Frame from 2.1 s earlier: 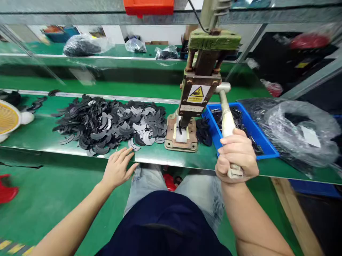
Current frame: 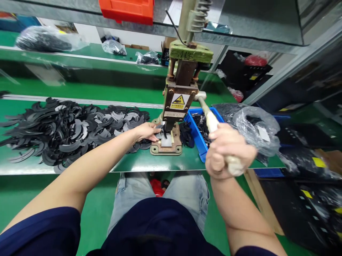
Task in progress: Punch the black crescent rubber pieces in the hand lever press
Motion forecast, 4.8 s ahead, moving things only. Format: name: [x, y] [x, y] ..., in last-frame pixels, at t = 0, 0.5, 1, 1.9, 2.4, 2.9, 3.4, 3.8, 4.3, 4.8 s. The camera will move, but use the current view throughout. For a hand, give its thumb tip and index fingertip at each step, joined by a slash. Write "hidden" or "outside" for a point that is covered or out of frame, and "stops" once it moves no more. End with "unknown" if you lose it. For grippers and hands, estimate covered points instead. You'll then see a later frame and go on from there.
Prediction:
cream tape-wrapped press lever: [213, 124] [238, 88] stops
black crescent rubber piece: [165, 132] [165, 145] [170, 159] [137, 157] outside outside hidden hidden hidden hidden
black crescent rubber piece: [158, 129] [156, 145] [162, 160] [132, 174] outside outside hidden hidden hidden hidden
small black plastic pin: hidden [168, 145] [175, 159] [149, 160] hidden hidden hidden hidden hidden hidden
small black plastic pin: hidden hidden hidden hidden hidden hidden hidden hidden [201, 159] [181, 167]
left hand: [164, 131]/[158, 132] [164, 142]/[155, 144] [170, 156]/[159, 157] [142, 158]/[144, 161] outside outside [128, 168]/[130, 163] [163, 176]/[168, 176] [183, 168]/[187, 159] [176, 172]/[180, 167]
right hand: [215, 152]/[215, 147] [178, 146]/[179, 138] [167, 157]/[167, 156] [156, 162]/[149, 158] [148, 167]/[142, 164] [164, 167]/[158, 165] [214, 145]/[213, 142] [204, 139]/[208, 135] [201, 162]/[201, 158] [185, 171]/[184, 166]

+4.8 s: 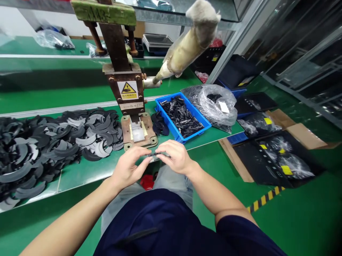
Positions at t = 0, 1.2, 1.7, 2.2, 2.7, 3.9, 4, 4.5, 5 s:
cream tape-wrapped press lever: [179, 55] [174, 72] [165, 111] [164, 111] stops
small black plastic pin: [153, 154] [134, 124] hidden hidden hidden hidden hidden hidden hidden
left hand: [149, 160]/[152, 155] [132, 128]/[135, 127] [118, 127]/[122, 122] [124, 159]/[123, 149] [117, 147]/[119, 140] [129, 122]/[125, 127] [132, 122]/[128, 126] [137, 124]/[132, 126] [95, 133]/[101, 130]
right hand: [158, 157]/[156, 153] [157, 69]/[165, 72] [160, 138]/[164, 141] [160, 136]/[165, 139] stops

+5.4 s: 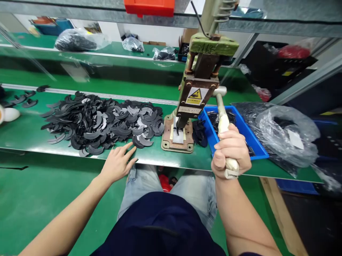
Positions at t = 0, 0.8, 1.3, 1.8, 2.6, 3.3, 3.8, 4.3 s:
cream tape-wrapped press lever: [224, 124] [224, 124] [224, 125] [224, 125] [225, 124] [279, 80] stops
small black plastic pin: hidden hidden hidden hidden hidden [181, 136] [184, 153] hidden
black crescent rubber piece: [177, 129] [177, 129] [177, 129] [177, 129] [177, 129] [177, 135] [178, 153] [172, 142]
black crescent rubber piece: hidden [129, 136] [165, 124] [171, 125] [171, 127] [168, 134] [169, 148] [170, 146]
left hand: [135, 159]/[137, 149] [135, 136]/[130, 139] [170, 127]/[163, 129] [175, 127]/[168, 128] [177, 128]/[169, 128] [175, 133]/[165, 136] [180, 149]/[167, 151] [171, 149]/[160, 153]
right hand: [218, 152]/[217, 155] [217, 154]/[216, 153] [218, 153]/[218, 155] [218, 153]/[218, 155] [217, 153]/[218, 157] [193, 140]/[197, 133] [177, 152]/[176, 151] [173, 154]/[170, 151]

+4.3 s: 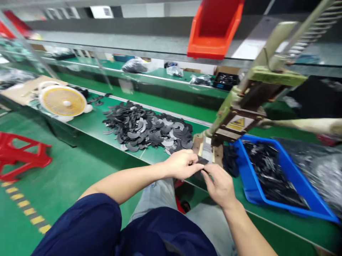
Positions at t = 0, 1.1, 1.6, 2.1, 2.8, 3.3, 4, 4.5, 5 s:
cream tape-wrapped press lever: [315, 125] [315, 125] [315, 125] [315, 125] [315, 125] [315, 125] [315, 125] [286, 155] [267, 158]
black crescent rubber piece: [203, 161] [98, 103] [98, 103] hidden hidden hidden hidden hidden hidden
black crescent rubber piece: [198, 164] [93, 99] [93, 99] hidden hidden hidden hidden hidden hidden
small black plastic pin: hidden hidden hidden hidden [258, 171] [224, 186] [204, 151] [206, 150] hidden
left hand: [202, 167]/[191, 168] [97, 110]/[91, 109] [92, 131]/[94, 133] [159, 165]/[166, 161] [208, 184]/[213, 181] [217, 190]/[223, 183] [199, 151]/[200, 151] [202, 151]/[205, 152] [178, 153]/[178, 149]
right hand: [202, 172]/[199, 168] [187, 174]/[183, 169] [210, 183]/[205, 179] [265, 183]/[266, 180] [263, 177]/[259, 171] [227, 193]/[235, 177] [311, 163]/outside [279, 174]/[284, 179] [258, 181]/[257, 185]

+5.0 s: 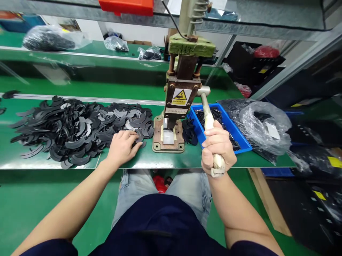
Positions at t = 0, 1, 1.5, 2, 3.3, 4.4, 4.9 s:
black crescent rubber piece: hidden [134, 147] [140, 147] [131, 138] [160, 126] [164, 126] [164, 126]
left hand: [140, 142]/[139, 138] [142, 170]/[146, 159] [138, 148]/[142, 141] [130, 141]/[130, 141] [165, 127]/[159, 129] [174, 129]/[169, 126] [173, 128]/[167, 128]
right hand: [204, 149]/[205, 152] [192, 134]/[196, 135] unknown

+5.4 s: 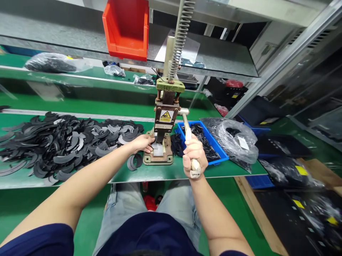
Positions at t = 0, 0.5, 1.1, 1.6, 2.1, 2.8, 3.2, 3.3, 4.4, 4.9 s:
cream tape-wrapped press lever: [189, 135] [189, 135] [188, 135] [188, 135] [187, 135] [188, 135] [188, 136] [188, 135] [213, 107] [213, 107]
black crescent rubber piece: [153, 139] [154, 139] [157, 143] [157, 143] [157, 143] [157, 143] [157, 143] [157, 143] [152, 155] [158, 157]
black crescent rubber piece: [130, 164] [130, 164] [130, 164] [123, 169] [131, 156] [151, 141] [152, 140] [151, 141] [144, 154] [155, 160]
left hand: [158, 139]/[152, 142] [160, 142]/[155, 140] [135, 151]/[135, 149] [126, 175]/[123, 173] [132, 154]/[129, 155] [153, 140]/[149, 143] [155, 141]/[150, 142] [156, 141]/[151, 142] [148, 153]/[140, 156] [160, 165]/[148, 170]
right hand: [183, 156]/[186, 158] [184, 155]/[186, 158] [185, 155]/[186, 157] [184, 154]/[186, 157] [184, 154]/[186, 157] [185, 154]/[186, 157] [185, 155]/[187, 157] [186, 154]/[187, 157] [154, 162]/[154, 155] [156, 166]/[158, 164]

